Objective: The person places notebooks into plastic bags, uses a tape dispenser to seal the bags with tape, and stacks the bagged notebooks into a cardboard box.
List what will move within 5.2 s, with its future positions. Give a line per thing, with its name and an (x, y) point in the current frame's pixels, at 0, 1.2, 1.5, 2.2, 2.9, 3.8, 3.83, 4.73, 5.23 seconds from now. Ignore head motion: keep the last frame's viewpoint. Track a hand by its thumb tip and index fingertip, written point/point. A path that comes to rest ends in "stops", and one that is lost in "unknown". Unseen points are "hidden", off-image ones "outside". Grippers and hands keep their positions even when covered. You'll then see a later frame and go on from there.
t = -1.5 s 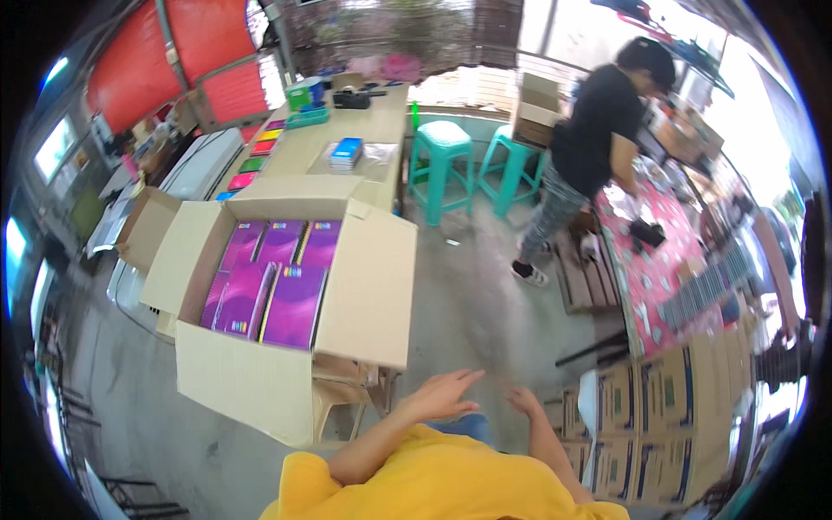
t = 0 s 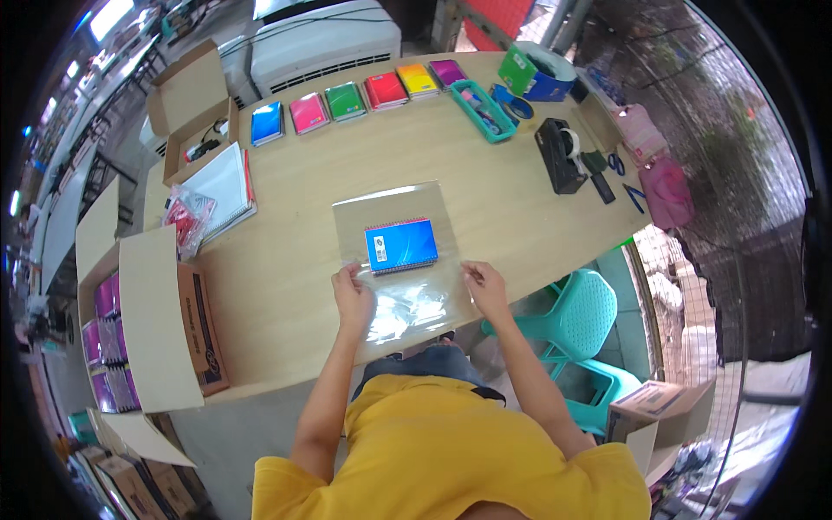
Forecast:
clear plastic wrapping sheet: (403, 270) (395, 268) (405, 260) (413, 260) (412, 255) (404, 255) (404, 256) (395, 256) (398, 260)
left hand: (364, 290)/(362, 270) (382, 301)/(371, 276) (383, 304)/(374, 284) (399, 296)/(394, 290) (358, 249)/(346, 230) (438, 288)/(425, 251) (438, 289)/(425, 252) (440, 297)/(429, 261) (437, 284)/(425, 256)
right hand: (463, 275)/(463, 263) (432, 238)/(431, 247) (443, 235)/(438, 242) (442, 295)/(440, 278) (441, 231)/(445, 230) (381, 214)/(403, 232) (381, 215)/(403, 232) (401, 209)/(397, 207) (405, 214)/(400, 207)

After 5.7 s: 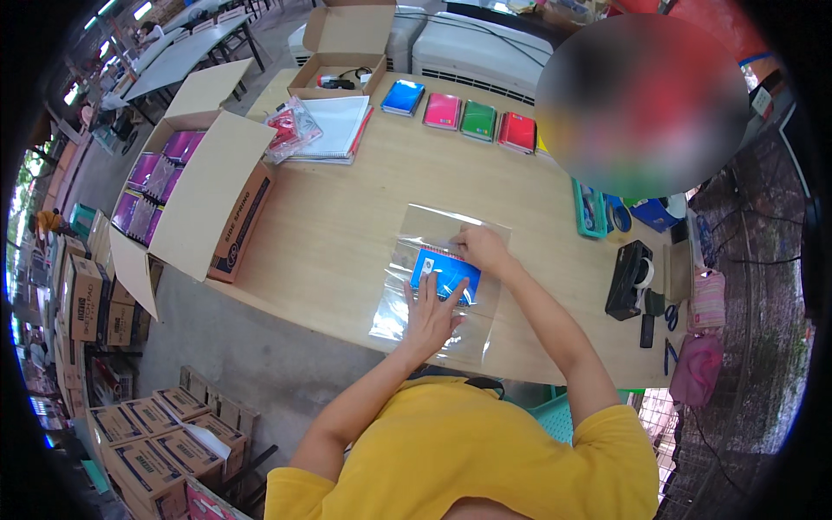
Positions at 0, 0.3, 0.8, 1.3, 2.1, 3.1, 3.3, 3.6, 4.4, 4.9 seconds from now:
left hand: (462, 318)/(466, 283) (462, 323)/(466, 291) (458, 317)/(452, 280) (454, 303)/(443, 270) (427, 301)/(442, 271) (414, 309)/(448, 282) (411, 311)/(448, 284) (423, 314)/(451, 285) (415, 316)/(442, 282) (391, 314)/(380, 289)
right hand: (464, 248)/(452, 240) (456, 271)/(449, 265) (451, 280)/(449, 276) (447, 285)/(445, 281) (450, 300)/(457, 271) (640, 296)/(637, 302) (628, 317)/(625, 321) (595, 292)/(588, 284) (451, 287)/(446, 240) (455, 280)/(446, 231)

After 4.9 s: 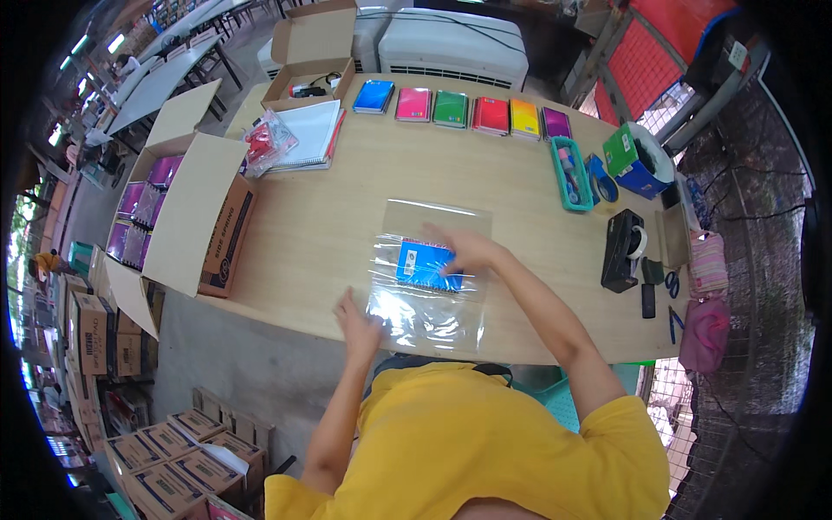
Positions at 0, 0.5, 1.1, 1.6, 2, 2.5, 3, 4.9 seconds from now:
stack of spiral notebooks with blue and purple covers: (430, 265) (442, 272) (436, 273) (441, 277) stops
clear plastic wrapping sheet: (428, 279) (438, 276) (434, 278) (441, 280) (441, 280) (447, 278) (445, 284) (444, 284)
left hand: (381, 310)/(367, 287) (443, 313)/(403, 264) (417, 313)/(405, 280) (395, 308)/(440, 287) (397, 304)/(448, 290) (415, 324)/(456, 303) (436, 249)/(428, 203) (441, 289)/(430, 255)
right hand: (440, 270)/(426, 222) (435, 296)/(455, 244) (470, 301)/(469, 266) (465, 278)/(465, 276) (450, 276)/(450, 272) (441, 282)/(449, 225) (442, 289)/(442, 230) (451, 279)/(450, 238)

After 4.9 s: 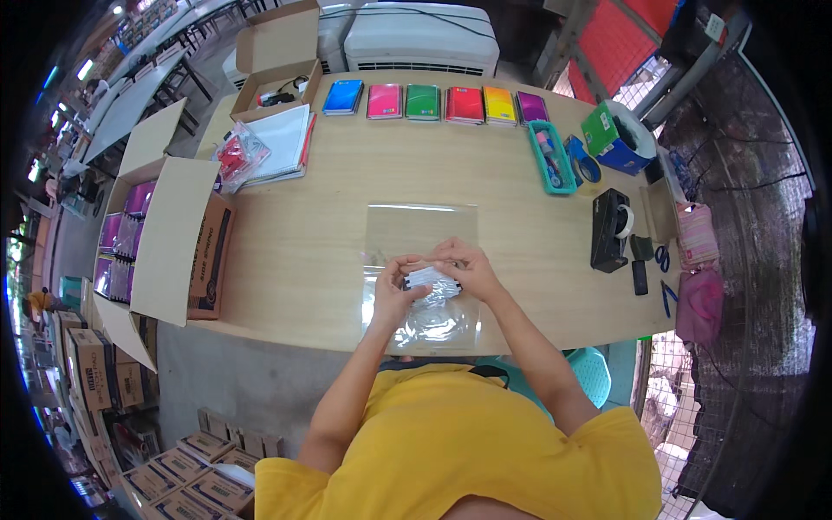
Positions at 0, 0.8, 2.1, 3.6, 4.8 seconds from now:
stack of spiral notebooks with blue and purple covers: (432, 281) (434, 281) (421, 284) (446, 272) (433, 282)
clear plastic wrapping sheet: (432, 283) (434, 281) (421, 284) (461, 269) (433, 279)
left hand: (429, 289)/(415, 256) (428, 291)/(425, 276) (415, 292)/(409, 292) (426, 295)/(413, 233) (397, 297)/(382, 233)
right hand: (438, 277)/(433, 236) (447, 288)/(438, 280) (609, 267)/(607, 273) (432, 306)/(442, 273) (466, 296)/(477, 248)

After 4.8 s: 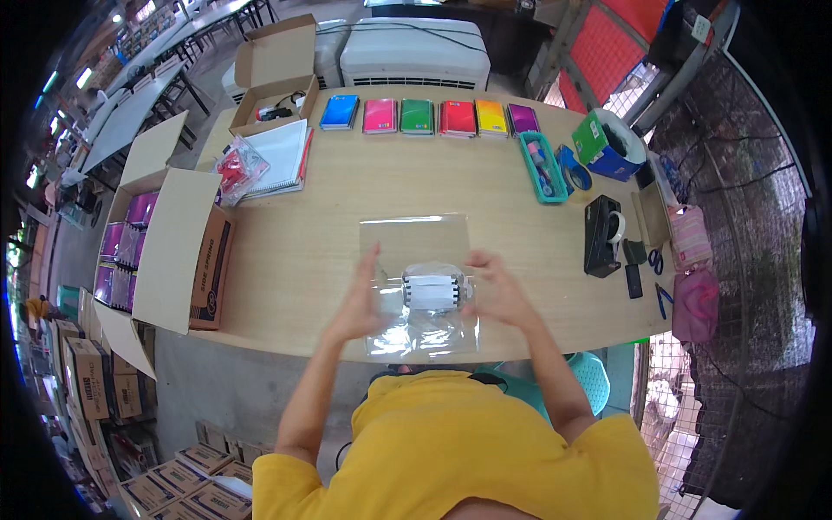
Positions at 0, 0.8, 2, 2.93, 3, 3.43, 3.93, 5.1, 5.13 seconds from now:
left hand: (397, 304)/(383, 242) (429, 319)/(421, 295) (439, 322)/(448, 296) (430, 296)/(414, 268) (432, 297)/(419, 271) (424, 297)/(426, 286) (420, 295)/(421, 287) (448, 312)/(426, 256) (447, 312)/(426, 255)
right hand: (463, 303)/(473, 257) (467, 298)/(471, 286) (438, 291)/(423, 251) (439, 294)/(433, 286) (443, 299)/(436, 292) (533, 263)/(544, 246) (611, 253)/(609, 261) (451, 304)/(458, 310) (455, 306)/(461, 311)

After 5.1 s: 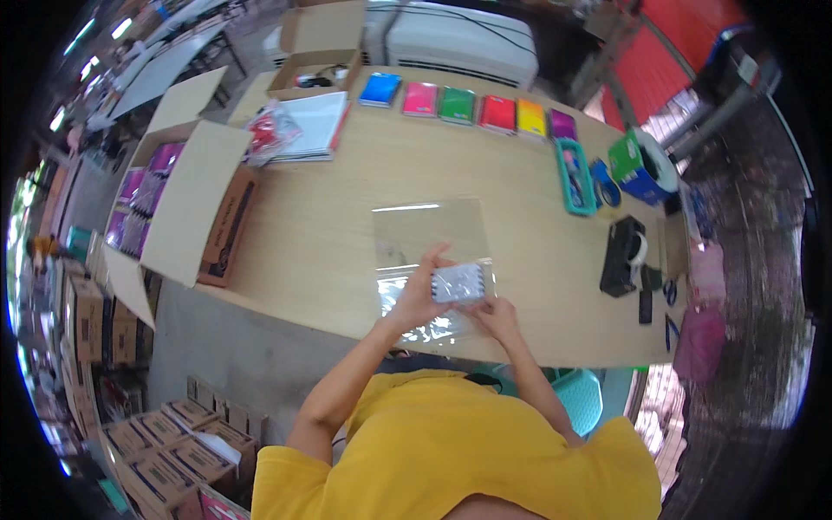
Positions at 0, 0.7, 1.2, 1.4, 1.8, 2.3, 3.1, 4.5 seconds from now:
stack of spiral notebooks with blue and purple covers: (458, 283) (136, 138) (147, 148) (149, 148) (149, 148) (149, 148) hidden hidden
clear plastic wrapping sheet: (458, 283) (136, 138) (147, 148) (149, 148) (149, 148) (149, 148) hidden hidden
clear plastic wrapping sheet: (433, 269) (433, 269) (433, 269) (433, 269) (433, 269) (433, 251) stops
blue spiral notebook: (380, 88) (380, 88) (380, 88) (380, 88) (380, 88) (384, 88) (377, 125) (440, 147)
pink spiral notebook: (420, 99) (420, 99) (420, 99) (420, 99) (420, 99) (420, 99) (421, 96) (427, 152)
red spiral notebook: (498, 113) (498, 113) (498, 113) (498, 113) (498, 113) (498, 113) (498, 113) (430, 130)
left hand: (460, 306)/(449, 246) (245, 330)/(190, 289) (219, 343)/(202, 309) (244, 341)/(242, 304) (347, 258)/(353, 230) (379, 95)/(363, 86) (370, 119)/(369, 114) (418, 138)/(429, 139)
right hand: (468, 301)/(473, 307) (141, 132)/(153, 92) (172, 154)/(150, 149) (169, 164)/(146, 149) (348, 217)/(341, 202) (451, 214)/(449, 201) (419, 115)/(415, 103) (450, 153)/(448, 141)

